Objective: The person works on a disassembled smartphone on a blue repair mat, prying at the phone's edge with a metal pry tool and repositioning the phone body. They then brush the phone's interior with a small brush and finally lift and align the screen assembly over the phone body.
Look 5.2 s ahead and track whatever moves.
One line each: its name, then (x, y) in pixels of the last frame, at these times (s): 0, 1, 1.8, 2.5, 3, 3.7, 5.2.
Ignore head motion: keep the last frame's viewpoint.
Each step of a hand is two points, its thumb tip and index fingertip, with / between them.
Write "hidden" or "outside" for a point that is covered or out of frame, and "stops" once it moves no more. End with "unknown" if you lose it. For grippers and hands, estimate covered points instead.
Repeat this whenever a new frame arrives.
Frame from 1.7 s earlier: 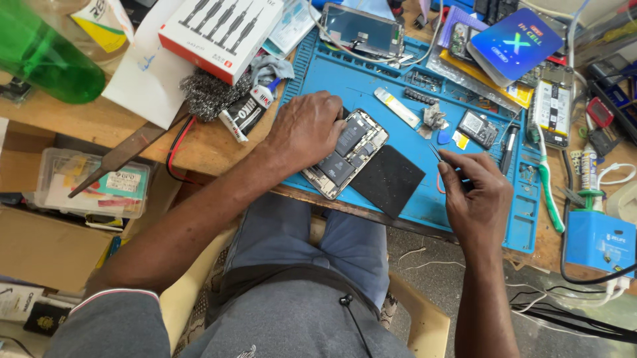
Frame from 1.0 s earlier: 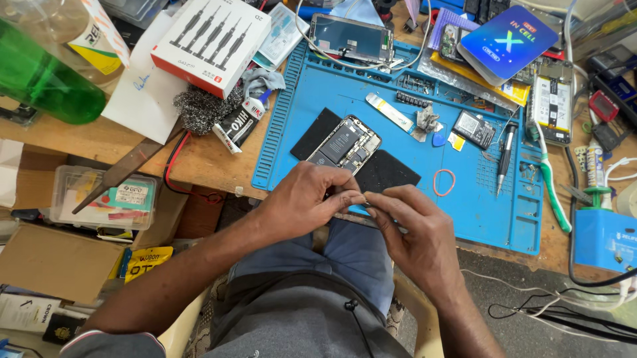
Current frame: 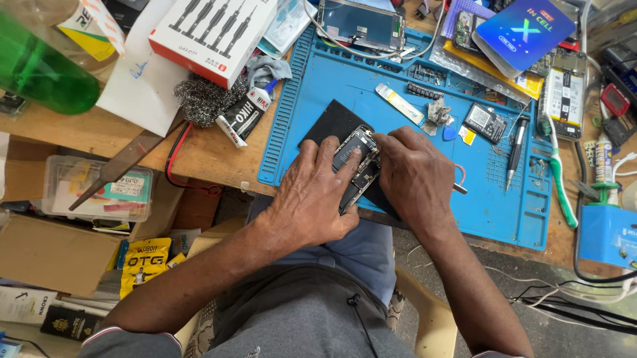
long metal tweezers: (458, 188) (450, 189) (446, 190) (444, 190) (444, 191) (450, 193) (502, 218)
left hand: (350, 209)/(353, 149) (350, 211)/(353, 150) (350, 211)/(353, 150) (349, 211)/(352, 149) (350, 210)/(353, 149) (351, 209)/(353, 150) (334, 202)/(360, 158)
right hand: (382, 145)/(375, 138) (380, 149)/(370, 138) (380, 151)/(371, 138) (377, 153)/(367, 135) (379, 151)/(369, 133) (389, 152)/(383, 143) (460, 196)/(452, 186)

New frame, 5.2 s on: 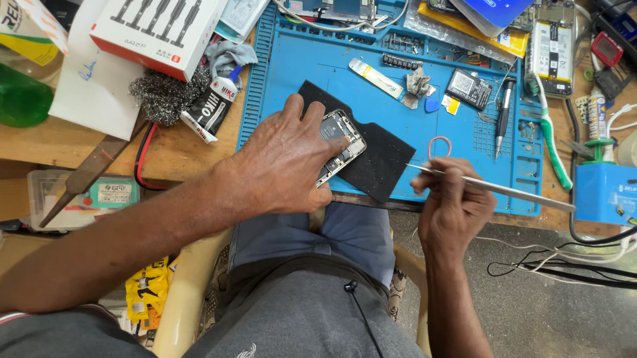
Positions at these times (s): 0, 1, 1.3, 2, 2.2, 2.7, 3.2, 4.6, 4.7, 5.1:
long metal tweezers: (493, 188) (413, 165) (414, 163) (406, 163) (402, 164) (397, 158) (387, 140) (455, 128) (460, 127) (460, 127)
small crumpled grey cloth: (417, 86) (417, 86) (417, 86) (417, 86) (417, 86) (417, 86) (417, 86) (417, 85) (415, 91) (369, 138)
right hand: (448, 169)/(439, 159) (377, 151)/(378, 138) (378, 149)/(379, 137) (375, 141)/(376, 130) (373, 140)/(374, 129) (370, 133)/(369, 123) (363, 126)/(365, 115) (419, 91)/(425, 74) (415, 80)/(421, 71) (372, 140)/(380, 136)

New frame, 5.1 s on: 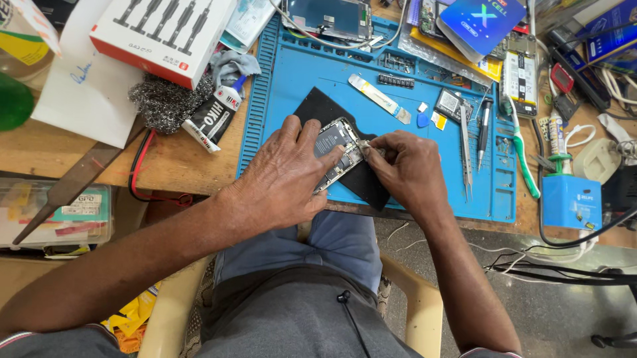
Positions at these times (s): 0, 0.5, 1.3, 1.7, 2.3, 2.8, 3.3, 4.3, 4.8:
small crumpled grey cloth: (365, 148) (367, 144) (358, 132) (357, 131) (386, 144) (364, 146) (377, 147) (355, 132) (395, 147)
left hand: (320, 196)/(339, 148) (316, 193)/(337, 149) (317, 188)/(338, 148) (316, 189)/(338, 147) (318, 191)/(345, 136) (315, 195)/(343, 137) (317, 201)/(352, 143) (334, 198)/(347, 145) (311, 192)/(324, 131)
right hand: (367, 151)/(373, 146) (368, 145)/(373, 141) (361, 131)/(365, 128) (362, 128)/(364, 128) (392, 147)/(389, 137) (370, 147)/(371, 144) (382, 144)/(380, 140) (358, 130)/(359, 126) (408, 149)/(396, 135)

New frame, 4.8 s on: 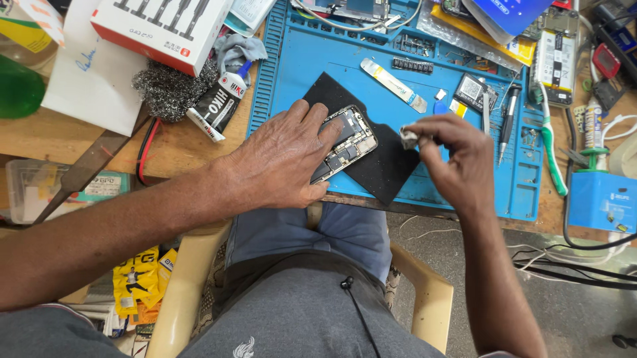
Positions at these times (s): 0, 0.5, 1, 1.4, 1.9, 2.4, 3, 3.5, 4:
long metal tweezers: (486, 124) (486, 124) (486, 124) (486, 124) (486, 124) (486, 124) (534, 167) (433, 169) (432, 168)
small crumpled grey cloth: (409, 137) (394, 140) (372, 124) (370, 110) (390, 73) (450, 80) stops
left hand: (319, 183)/(333, 120) (317, 179)/(342, 126) (321, 179)/(344, 126) (320, 180)/(340, 129) (320, 178)/(340, 129) (324, 182)/(350, 126) (326, 180)/(351, 127) stops
right hand: (423, 140)/(410, 125) (398, 144)/(399, 132) (370, 123)/(372, 118) (367, 112)/(370, 107) (385, 73)/(380, 64) (501, 147)/(508, 142) (468, 161)/(490, 151) (402, 153)/(401, 141) (402, 155)/(400, 140)

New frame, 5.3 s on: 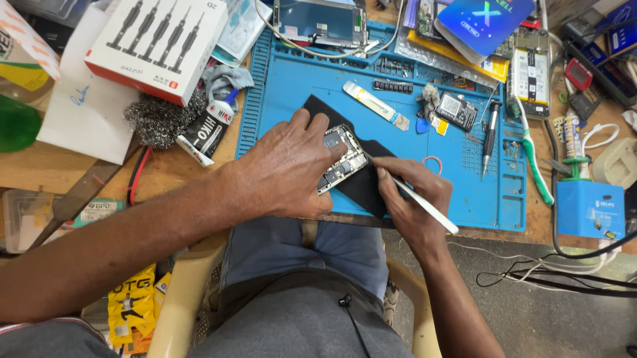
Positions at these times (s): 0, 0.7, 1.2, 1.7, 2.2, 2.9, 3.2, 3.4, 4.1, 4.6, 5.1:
long metal tweezers: (414, 196) (404, 185) (399, 170) (403, 179) (399, 175) (398, 175) (397, 167) (393, 164) (383, 170) stops
right hand: (380, 166)/(378, 153) (376, 162)/(373, 149) (370, 150)/(367, 140) (373, 158)/(367, 144) (371, 153)/(365, 138) (369, 147)/(365, 134) (367, 142)/(365, 132) (364, 140)/(359, 128) (358, 143)/(352, 130) stops

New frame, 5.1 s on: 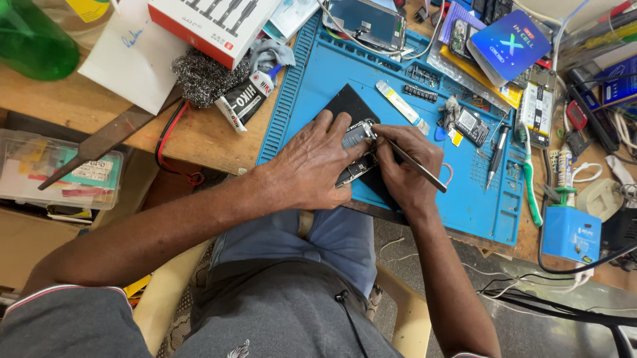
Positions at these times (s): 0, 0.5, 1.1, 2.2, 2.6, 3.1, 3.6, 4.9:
opened smartphone body: (350, 152) (352, 153) (351, 155) (359, 188) (371, 159) (366, 156) (369, 152) (370, 152)
long metal tweezers: (409, 160) (399, 175) (423, 205) (510, 201) (513, 181) (517, 155) (517, 155) hidden
green and white toothbrush: (529, 174) (529, 174) (529, 174) (529, 174) (529, 174) (525, 160) (428, 148) (406, 142)
left hand: (340, 183)/(358, 145) (343, 185)/(354, 149) (353, 179)/(352, 171) (340, 227)/(352, 159) (347, 188)/(364, 130) (333, 178)/(355, 120) (336, 177)/(349, 118) (335, 174)/(350, 117)
right hand: (380, 138)/(377, 127) (373, 145)/(370, 134) (381, 193)/(379, 182) (501, 209)/(493, 189) (466, 200)/(470, 219) (524, 180)/(537, 173) (428, 164)/(424, 148) (422, 155)/(416, 142)

